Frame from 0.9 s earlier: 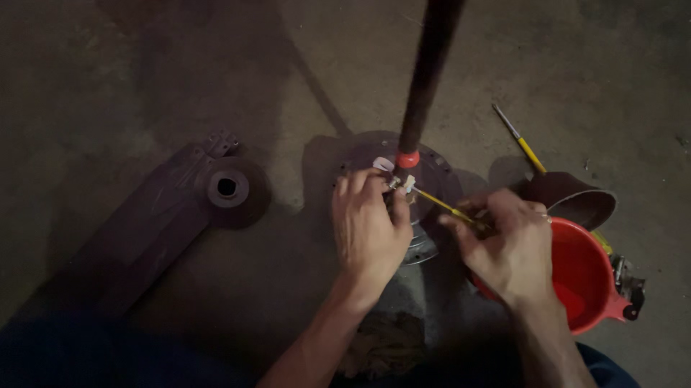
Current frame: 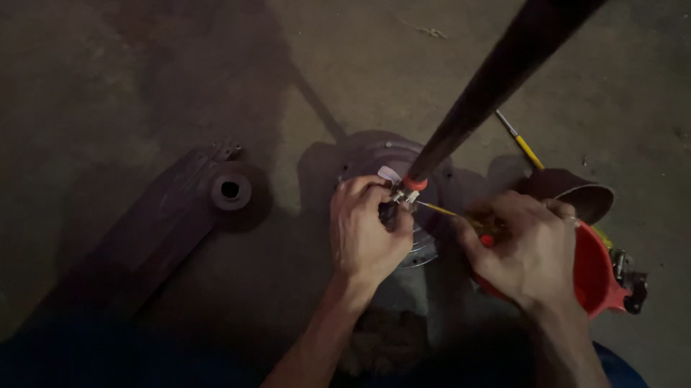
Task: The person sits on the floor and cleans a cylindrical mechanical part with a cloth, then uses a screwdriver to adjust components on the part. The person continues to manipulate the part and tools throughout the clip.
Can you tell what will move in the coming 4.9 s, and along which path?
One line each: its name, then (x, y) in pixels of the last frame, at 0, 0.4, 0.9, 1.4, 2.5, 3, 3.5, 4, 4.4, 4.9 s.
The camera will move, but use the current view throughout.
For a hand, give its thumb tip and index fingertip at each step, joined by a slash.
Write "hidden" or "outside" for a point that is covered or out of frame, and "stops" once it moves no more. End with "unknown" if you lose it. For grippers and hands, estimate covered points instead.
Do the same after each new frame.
ceiling fan motor with downrod: (417, 194) (415, 193) (412, 194) (411, 196) (406, 204) (413, 208) (417, 216) (411, 274) (398, 349) outside
yellow screwdriver with translucent handle: (466, 220) (486, 199) (533, 185) (450, 238) (448, 249) (464, 243) (466, 275) (485, 351) outside outside
left hand: (404, 206)/(393, 201) (405, 209)/(392, 205) (399, 218)/(393, 212) (406, 235)/(400, 225) (404, 240)/(404, 226) (392, 237)/(385, 227) (361, 228)/(358, 228) (338, 286)/(345, 288) (310, 366)/(336, 367) (298, 379)/(322, 378)
right hand: (461, 228)/(478, 217) (484, 202)/(505, 196) (526, 200)/(525, 188) (416, 242)/(417, 227) (422, 241)/(430, 237) (437, 238)/(435, 237) (451, 260)/(445, 277) (451, 341)/(446, 357) outside outside

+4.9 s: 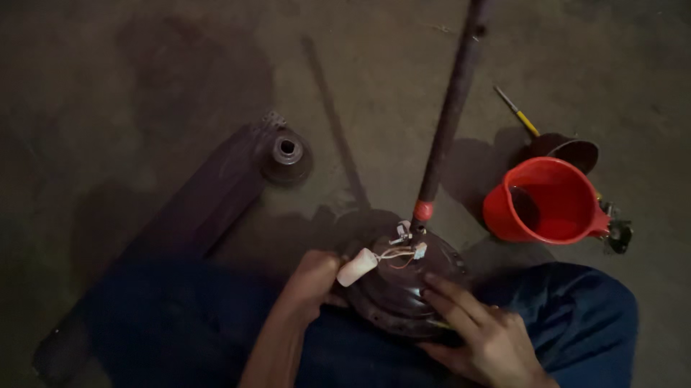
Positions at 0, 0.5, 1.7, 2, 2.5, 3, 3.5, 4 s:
ceiling fan motor with downrod: (408, 269) (406, 292) (404, 294) (404, 290) stops
yellow screwdriver with translucent handle: (463, 339) (462, 362) (468, 306) (464, 304) (442, 284) (462, 296) (450, 285) (456, 288)
left hand: (342, 259)/(357, 265) (336, 290)/(348, 303) (414, 243)/(408, 251) (414, 241)/(406, 251) stops
right hand: (426, 349)/(427, 291) (438, 365)/(439, 319) (466, 329)/(489, 309) (456, 316)/(462, 290) (460, 317)/(458, 299) (461, 309)/(463, 292) (446, 304)/(444, 273) (459, 312)/(472, 309)

